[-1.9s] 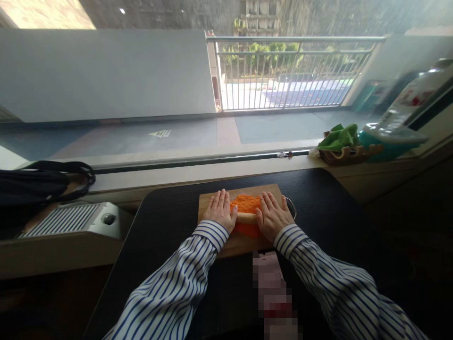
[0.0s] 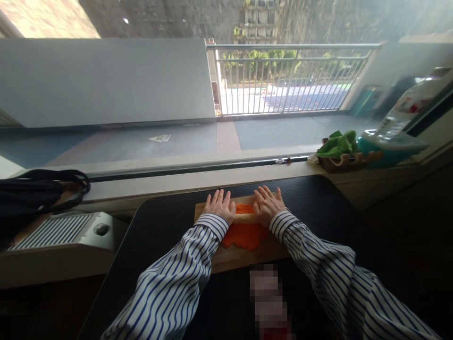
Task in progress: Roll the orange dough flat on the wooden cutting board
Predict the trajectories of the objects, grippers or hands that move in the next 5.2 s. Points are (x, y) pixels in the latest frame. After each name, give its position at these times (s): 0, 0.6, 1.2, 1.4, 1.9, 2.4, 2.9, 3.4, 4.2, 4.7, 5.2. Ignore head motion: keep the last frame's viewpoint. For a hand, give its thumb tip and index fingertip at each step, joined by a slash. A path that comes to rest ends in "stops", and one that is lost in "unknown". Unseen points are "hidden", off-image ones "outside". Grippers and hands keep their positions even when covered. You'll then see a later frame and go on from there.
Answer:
wooden rolling pin: (244, 218) (245, 220) (245, 217) (245, 220) (244, 217) (244, 215) (244, 223) (244, 212) (241, 217) (242, 209) (242, 208)
left hand: (233, 203)/(228, 192) (233, 207)/(228, 195) (234, 202)/(230, 191) (235, 210)/(229, 198) (231, 201)/(229, 190) (232, 197)/(229, 189) (235, 214)/(228, 200) (233, 195)/(230, 186) (231, 221)/(227, 206) (233, 204)/(228, 192) (232, 199)/(228, 191)
right hand: (256, 203)/(255, 191) (256, 207)/(255, 195) (257, 202)/(255, 191) (257, 210)/(255, 198) (257, 202)/(255, 191) (257, 199)/(255, 190) (255, 209)/(256, 199) (255, 192)/(254, 185) (255, 213)/(256, 201) (254, 197)/(253, 190) (253, 195)/(252, 188)

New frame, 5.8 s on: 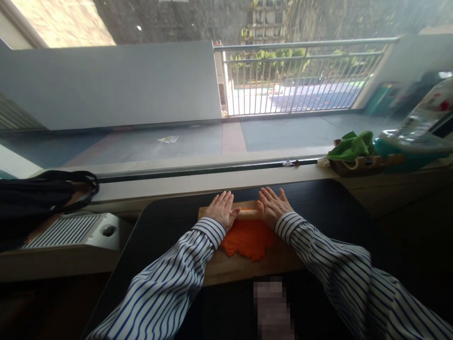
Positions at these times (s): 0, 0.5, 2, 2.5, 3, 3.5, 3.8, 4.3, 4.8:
wooden rolling pin: (248, 214) (247, 212) (247, 213) (248, 226) (246, 216) (247, 210) (247, 208) (248, 210) (246, 223)
left hand: (238, 208)/(233, 196) (237, 203)/(232, 194) (238, 210)/(233, 201) (239, 237)/(234, 216) (239, 216)/(235, 202) (238, 204)/(233, 194) (237, 201)/(230, 194) (238, 207)/(230, 199) (231, 235)/(230, 221)
right hand: (259, 202)/(259, 191) (258, 199)/(258, 190) (258, 204)/(258, 195) (262, 228)/(260, 212) (257, 208)/(256, 199) (255, 195)/(253, 190) (254, 192)/(252, 188) (255, 197)/(252, 192) (261, 212)/(258, 204)

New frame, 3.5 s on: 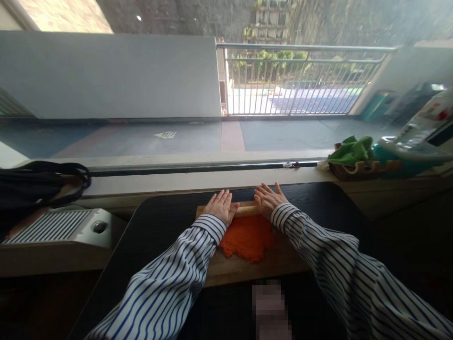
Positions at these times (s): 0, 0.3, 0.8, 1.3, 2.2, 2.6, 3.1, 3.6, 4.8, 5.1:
wooden rolling pin: (246, 211) (246, 209) (247, 211) (245, 223) (241, 233) (241, 232) (233, 223) (239, 225) (235, 221) (232, 218)
left hand: (237, 205)/(232, 194) (236, 201)/(230, 194) (237, 207)/(229, 199) (230, 235)/(229, 221) (231, 244)/(224, 225) (232, 236)/(220, 218) (220, 215)/(213, 203) (228, 224)/(218, 209) (224, 216)/(215, 203) (220, 210)/(212, 199)
right hand: (255, 196)/(253, 191) (254, 193)/(252, 188) (255, 198)/(251, 193) (261, 213)/(257, 205) (254, 212)/(248, 202) (250, 212)/(244, 201) (238, 198)/(232, 188) (243, 204)/(238, 193) (237, 196)/(234, 187) (233, 190)/(232, 183)

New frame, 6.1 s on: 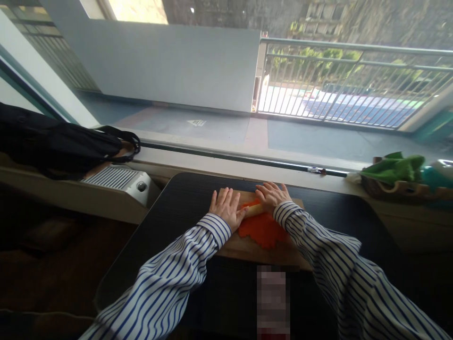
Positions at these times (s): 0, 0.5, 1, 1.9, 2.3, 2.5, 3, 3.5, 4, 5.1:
wooden rolling pin: (253, 211) (254, 216) (251, 208) (256, 222) (256, 220) (254, 214) (251, 207) (254, 213) (256, 222) (263, 235)
left hand: (246, 208)/(238, 193) (254, 224)/(245, 202) (244, 202)/(236, 190) (255, 239)/(248, 213) (255, 234)/(247, 209) (251, 222)/(243, 201) (244, 203)/(237, 189) (248, 215)/(241, 198) (253, 234)/(246, 210) (241, 239)/(251, 229)
right hand: (257, 190)/(255, 186) (263, 202)/(264, 190) (253, 187)/(253, 179) (268, 214)/(270, 199) (267, 211)/(269, 198) (263, 202)/(265, 191) (255, 188)/(257, 181) (262, 199)/(263, 190) (268, 215)/(270, 200) (289, 244)/(280, 227)

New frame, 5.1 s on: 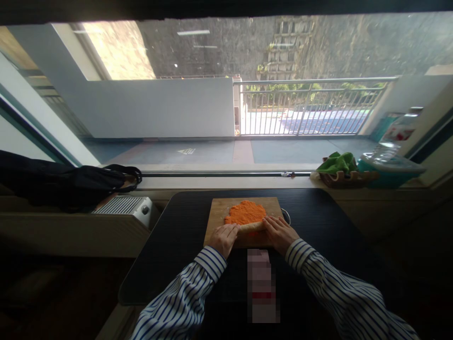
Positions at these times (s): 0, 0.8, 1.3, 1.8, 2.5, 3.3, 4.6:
wooden rolling pin: (250, 228) (241, 219) stops
left hand: (233, 234)/(240, 226) (222, 221)/(227, 213) (224, 224)/(225, 215) (227, 210)/(222, 215) (227, 212)/(228, 201) (228, 210)/(227, 199) (230, 209)/(227, 200)
right hand: (269, 230)/(262, 220) (260, 226)/(255, 219) (259, 226)/(254, 219) (257, 212)/(260, 219) (253, 213)/(253, 203) (253, 210)/(253, 200) (253, 208)/(252, 198)

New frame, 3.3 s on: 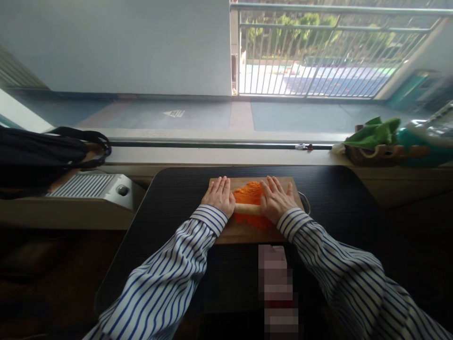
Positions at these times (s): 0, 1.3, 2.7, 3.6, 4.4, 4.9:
left hand: (230, 194)/(228, 179) (232, 193)/(228, 181) (234, 192)/(228, 180) (236, 188)/(229, 176) (237, 205)/(229, 190) (237, 190)/(230, 178)
right hand: (263, 194)/(261, 181) (261, 192)/(259, 178) (258, 187)/(259, 174) (258, 182)/(259, 171) (255, 202)/(258, 187) (255, 186)/(258, 174)

